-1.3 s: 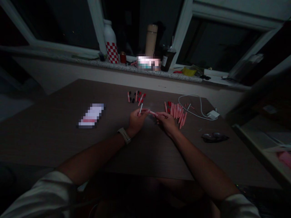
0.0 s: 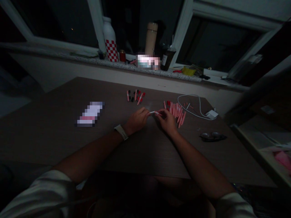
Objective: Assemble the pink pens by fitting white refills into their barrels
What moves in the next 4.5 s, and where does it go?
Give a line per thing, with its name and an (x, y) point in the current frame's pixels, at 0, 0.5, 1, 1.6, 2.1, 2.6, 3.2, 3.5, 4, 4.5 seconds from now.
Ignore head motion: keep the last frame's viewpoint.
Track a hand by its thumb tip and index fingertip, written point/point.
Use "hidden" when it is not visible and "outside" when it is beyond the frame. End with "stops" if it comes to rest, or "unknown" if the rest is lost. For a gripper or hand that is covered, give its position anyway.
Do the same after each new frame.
pink pen tip section: (158, 113) (157, 119) (154, 120) (157, 116) stops
left hand: (150, 114)/(149, 116) (149, 121)/(152, 114) (153, 123)/(154, 116) (147, 111)/(146, 114) stops
right hand: (156, 115)/(157, 113) (153, 119)/(151, 118) (151, 120)/(147, 120) (155, 115)/(154, 121) (154, 116)/(154, 119) (153, 117)/(154, 120) (153, 117)/(154, 121) (153, 117)/(154, 122) (152, 117)/(154, 120) (154, 115)/(156, 120)

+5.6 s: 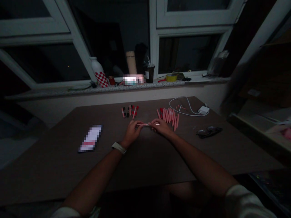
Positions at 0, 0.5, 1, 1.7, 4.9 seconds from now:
pink pen tip section: (152, 124) (154, 118) (155, 122) (159, 120) (156, 119)
left hand: (143, 125)/(144, 124) (142, 122)/(141, 121) (134, 108)/(131, 112) unknown
right hand: (149, 123)/(151, 126) (151, 120)/(153, 118) (151, 122)/(151, 121) (154, 118)/(153, 120) (151, 120)/(153, 124)

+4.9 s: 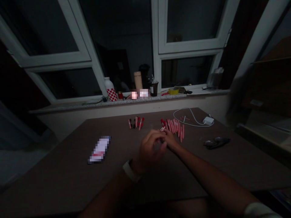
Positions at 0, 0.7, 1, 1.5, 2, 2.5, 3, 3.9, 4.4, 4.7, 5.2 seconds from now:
pink pen barrel: hidden (152, 136) (153, 137) (158, 140) (155, 141) (156, 140) stops
pink pen tip section: (163, 129) (161, 132) (162, 132) (164, 134) (163, 134) (164, 135) stops

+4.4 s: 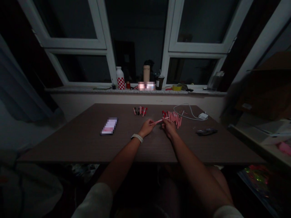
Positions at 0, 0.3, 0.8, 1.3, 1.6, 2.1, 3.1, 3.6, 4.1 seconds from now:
pink pen barrel: (156, 122) (157, 122) (157, 122) (158, 122) (157, 123) (157, 121) (157, 121) (157, 121) (150, 119)
pink pen tip section: (165, 119) (165, 119) (165, 119) (165, 119) (166, 119) (167, 120) (167, 120) (167, 119) (172, 121)
left hand: (156, 123)/(154, 124) (155, 121)/(154, 126) (156, 122)/(155, 122) (156, 120)/(155, 125) (157, 123)/(156, 122) (155, 121)/(155, 125) (156, 121)/(155, 122) (154, 119)/(154, 125) (148, 119)/(149, 119)
right hand: (162, 118)/(163, 121) (162, 118)/(163, 121) (163, 117)/(164, 121) (163, 117)/(165, 121) (164, 117)/(165, 121) (161, 118)/(164, 120) (163, 118)/(164, 119) (163, 118)/(164, 117) (169, 118)/(173, 116)

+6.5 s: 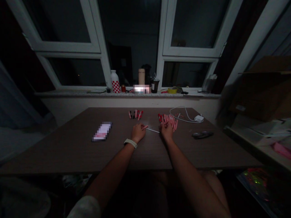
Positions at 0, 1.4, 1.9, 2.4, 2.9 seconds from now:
left hand: (146, 127)/(145, 127) (144, 128)/(145, 126) (149, 131)/(151, 130) (159, 129)/(158, 126) (159, 126)/(159, 127)

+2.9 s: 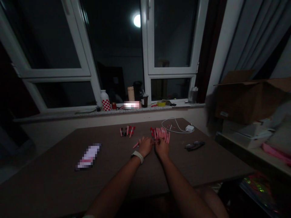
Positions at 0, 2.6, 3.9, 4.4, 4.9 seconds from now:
pink pen tip section: (157, 140) (162, 136) (162, 137) hidden hidden
left hand: (152, 142)/(152, 144) (148, 147)/(149, 145) (141, 149)/(143, 149) (143, 149)/(143, 144) (135, 144)/(137, 142)
right hand: (157, 141)/(156, 140) (160, 135)/(160, 134) (161, 136)/(161, 135) unknown

